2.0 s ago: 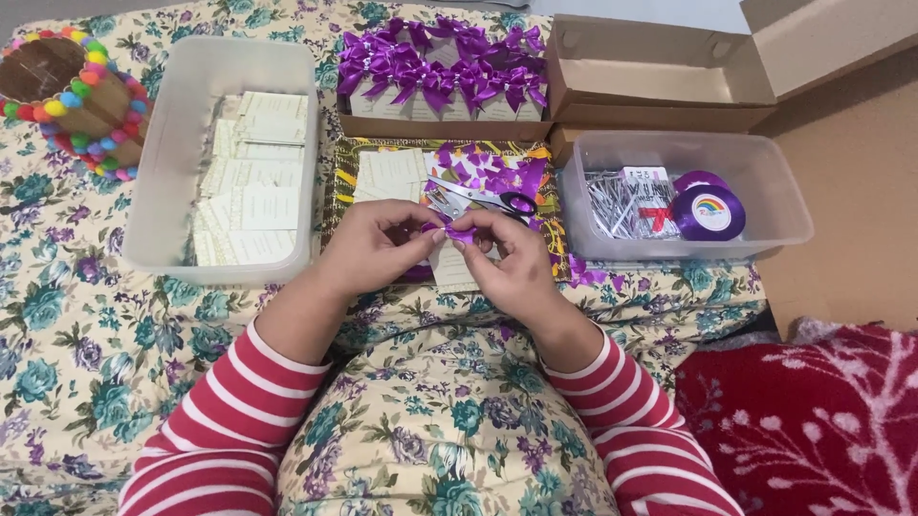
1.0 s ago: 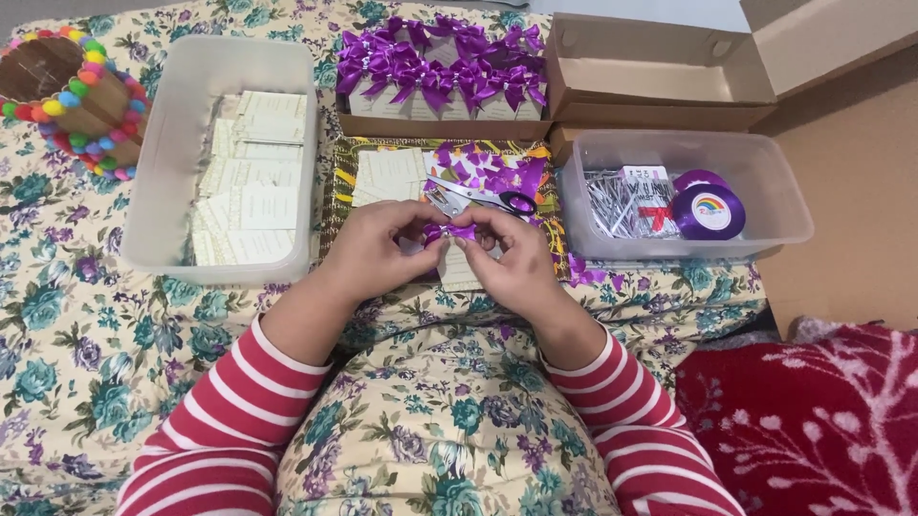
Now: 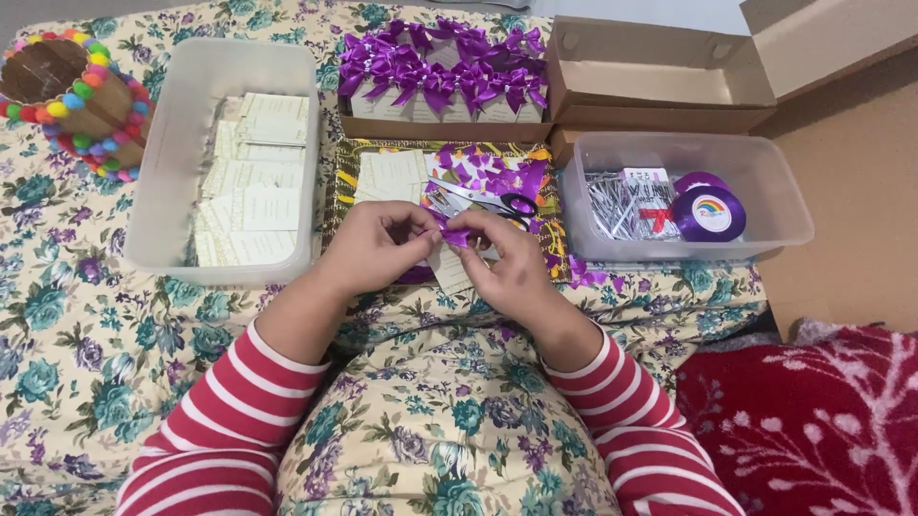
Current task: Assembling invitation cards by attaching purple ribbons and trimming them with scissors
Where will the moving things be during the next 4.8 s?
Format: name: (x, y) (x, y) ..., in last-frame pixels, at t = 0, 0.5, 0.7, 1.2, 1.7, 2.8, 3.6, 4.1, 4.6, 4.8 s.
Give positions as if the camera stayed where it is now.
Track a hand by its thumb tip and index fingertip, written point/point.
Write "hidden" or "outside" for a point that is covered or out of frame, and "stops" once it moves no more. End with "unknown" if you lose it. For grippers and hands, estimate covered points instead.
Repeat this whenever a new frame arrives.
invitation card with purple bow: (452, 262) (451, 265) (451, 272) (446, 270) (448, 258) (447, 255) (474, 222) (480, 77) (397, 91) (392, 93)
left hand: (436, 240)/(440, 235) (438, 242)/(439, 239) (446, 249)/(446, 241) (441, 249)/(443, 241) (421, 222)/(439, 224) (433, 230)/(438, 227) (438, 227)/(438, 189) (428, 213)/(431, 186) stops
right hand: (453, 242)/(446, 222) (456, 240)/(451, 219) (456, 235)/(453, 234) (462, 226)/(460, 224) (461, 240)/(477, 211) (462, 247)/(473, 204) (492, 217)/(495, 179) (491, 85)/(486, 79) (418, 99)/(404, 78) (423, 99)/(413, 89)

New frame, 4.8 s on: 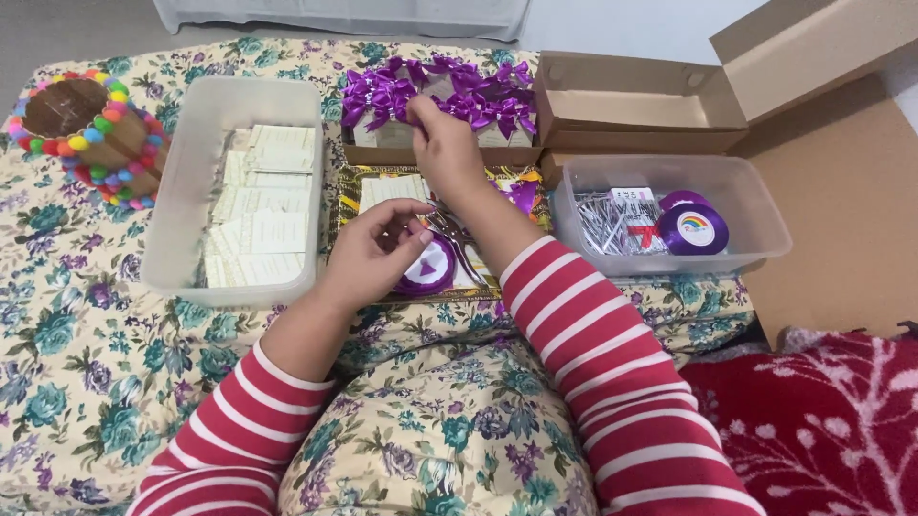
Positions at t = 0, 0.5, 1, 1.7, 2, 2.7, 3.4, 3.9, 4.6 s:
purple ribbon strip: hidden hidden hidden hidden (439, 262) (469, 237) (441, 263) (434, 246) (432, 242)
left hand: (427, 235)/(431, 214) (425, 232)/(430, 211) (391, 207)/(412, 199) (394, 207)/(414, 210) (399, 216)/(420, 224) (448, 275)/(431, 211) (439, 271)/(448, 245) (421, 232)/(424, 215) (418, 233)/(396, 206)
right hand: (421, 130)/(411, 121) (426, 137)/(401, 99) (433, 145)/(403, 68) (422, 304)/(419, 279) (440, 267)/(436, 266) (455, 256)/(459, 245) (454, 256)/(440, 246) (446, 267)/(443, 250) (453, 257)/(446, 252)

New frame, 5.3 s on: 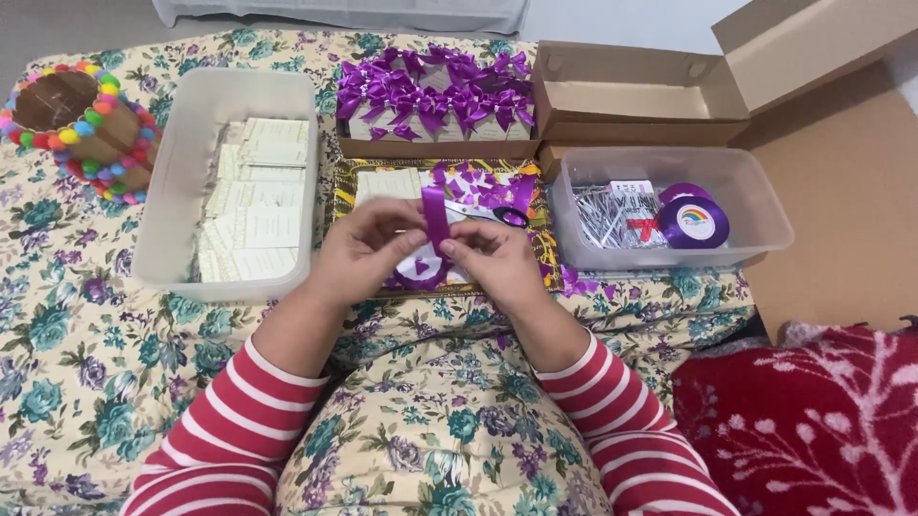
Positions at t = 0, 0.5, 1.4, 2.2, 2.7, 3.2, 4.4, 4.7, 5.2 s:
black-handled scissors: (483, 214) (483, 214) (483, 214) (483, 214) (477, 215) (490, 220) (468, 289) (466, 289) (493, 230)
purple ribbon strip: (435, 222) (412, 204) (413, 215) (436, 225) (420, 204) (412, 196) (441, 239) (440, 239) (399, 176)
left hand: (424, 234)/(418, 215) (419, 238)/(420, 206) (421, 241)/(423, 203) (431, 263)/(443, 246) (422, 257)/(428, 226) (419, 250)/(420, 213) (431, 290)/(448, 254) (432, 289)/(446, 254) (404, 225)/(415, 183)
right hand: (443, 250)/(444, 233) (495, 214)/(490, 201) (435, 269)/(441, 226) (463, 193)/(456, 192) (502, 244)/(493, 216) (486, 263)/(491, 210) (483, 330)/(459, 290) (479, 330)/(458, 292) (493, 267)/(503, 246)

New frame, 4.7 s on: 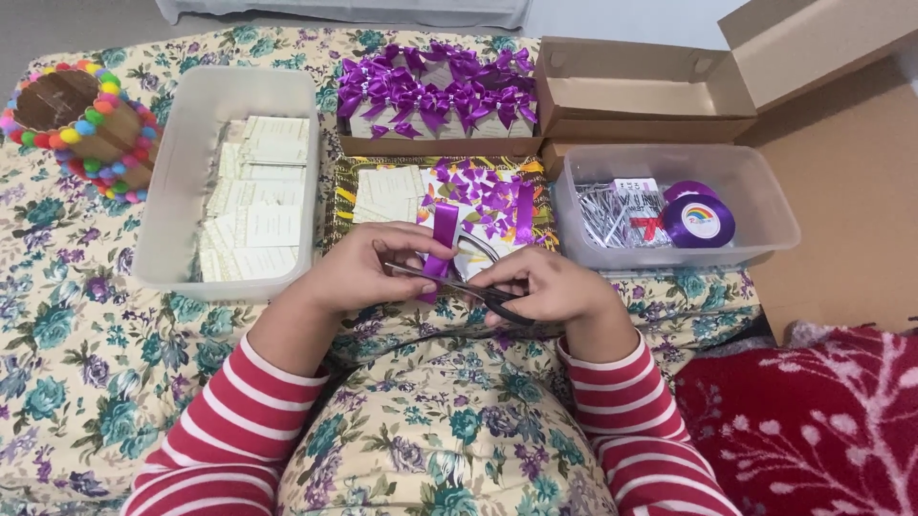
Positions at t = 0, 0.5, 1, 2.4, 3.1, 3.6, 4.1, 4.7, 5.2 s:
black-handled scissors: (468, 288) (496, 228) (470, 204) (471, 204) (471, 204) (471, 204) (471, 204) (471, 204) (478, 213)
purple ribbon strip: (442, 238) (400, 174) (427, 197) (438, 256) (449, 253) (430, 254) (434, 243) (442, 252) (418, 239)
left hand: (433, 288)/(448, 252) (405, 224)/(416, 181) (382, 246)/(438, 210) (433, 247)/(448, 243) (443, 257)/(451, 253) (444, 262)/(449, 249) (438, 248)/(443, 238) (444, 256)/(450, 248) (425, 242)/(427, 238)
right hand: (481, 329)/(460, 291) (495, 266)/(506, 244) (481, 220)/(472, 209) (453, 261)/(450, 240) (465, 256)/(462, 239) (461, 254)/(457, 246) (470, 245)/(462, 222) (460, 251)/(455, 248) (505, 247)/(498, 219)

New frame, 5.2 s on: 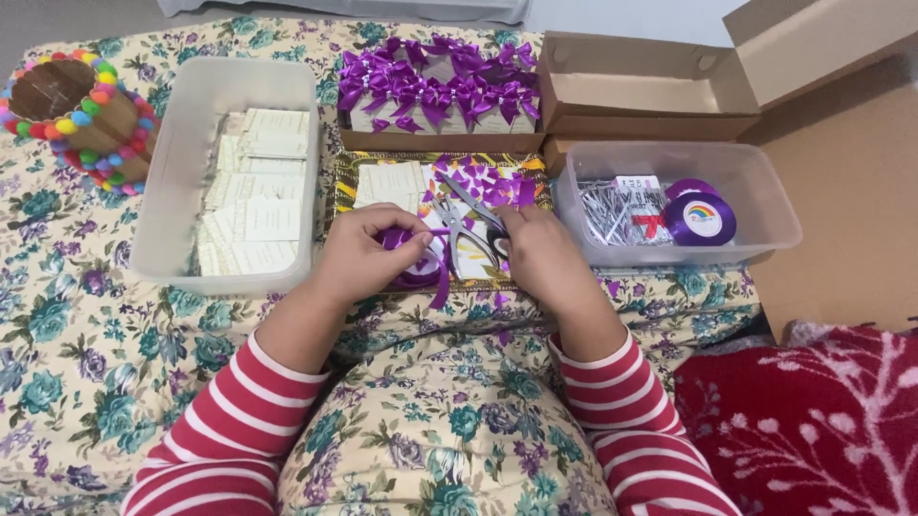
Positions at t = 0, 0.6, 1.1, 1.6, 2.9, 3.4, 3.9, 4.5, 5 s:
black-handled scissors: (479, 211) (470, 220) (492, 251) (494, 213) (494, 225) (484, 235) (462, 259) stops
purple ribbon strip: (419, 236) (414, 236) (408, 239) (437, 251) (437, 253) (436, 248) (428, 246) stops
left hand: (426, 240)/(428, 236) (427, 242)/(427, 235) (423, 241)/(425, 238) (434, 261)/(438, 253) (431, 267)/(436, 260) (424, 258)/(430, 255) (420, 253)/(426, 246) (422, 250)/(426, 243) (422, 252)/(421, 247)
right hand: (506, 245)/(499, 217) (491, 270)/(479, 219) (466, 290)/(473, 235) (449, 247)/(468, 227) (452, 262)/(469, 232) (459, 276)/(462, 234) (467, 318)/(462, 265) (466, 311)/(459, 256) (464, 309)/(461, 264)

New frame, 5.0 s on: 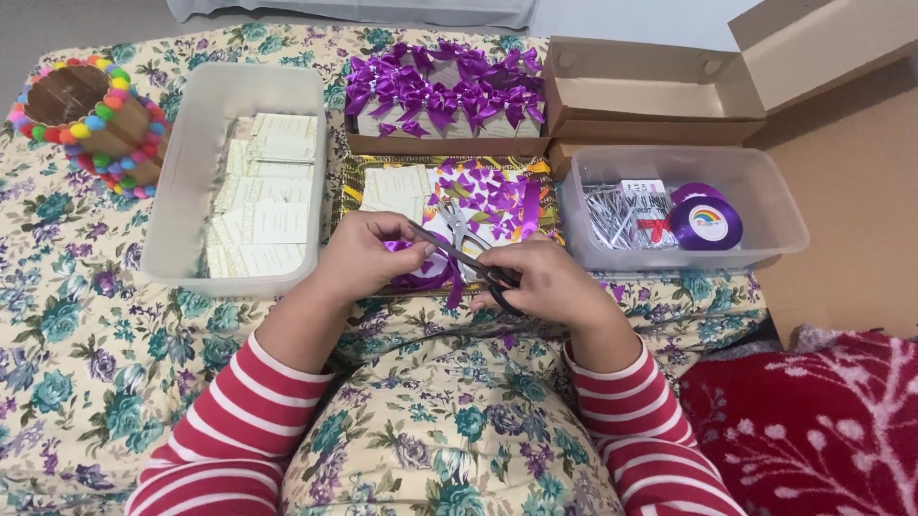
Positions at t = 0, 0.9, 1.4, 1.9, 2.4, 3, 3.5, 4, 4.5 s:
black-handled scissors: (469, 262) (463, 265) (459, 265) (463, 262) (481, 211) (469, 218) stops
purple ribbon strip: (433, 248) (428, 252) (426, 254) (428, 253) (436, 232) (439, 264) (455, 235) (447, 254) (449, 267)
left hand: (428, 254)/(427, 249) (425, 257)/(429, 251) (427, 259)/(427, 253) (430, 261)/(424, 256) (415, 234)/(439, 214) (451, 289)/(452, 244) (429, 244)/(438, 248) (435, 252)/(455, 249) (444, 280)/(449, 269)
right hand: (469, 311)/(467, 266) (456, 333)/(462, 280) (452, 335)/(459, 277) (456, 326)/(468, 275) (491, 264)/(508, 190) (452, 270)/(446, 232) (490, 230)/(477, 213) (482, 239)/(469, 231) (469, 266)/(468, 264)

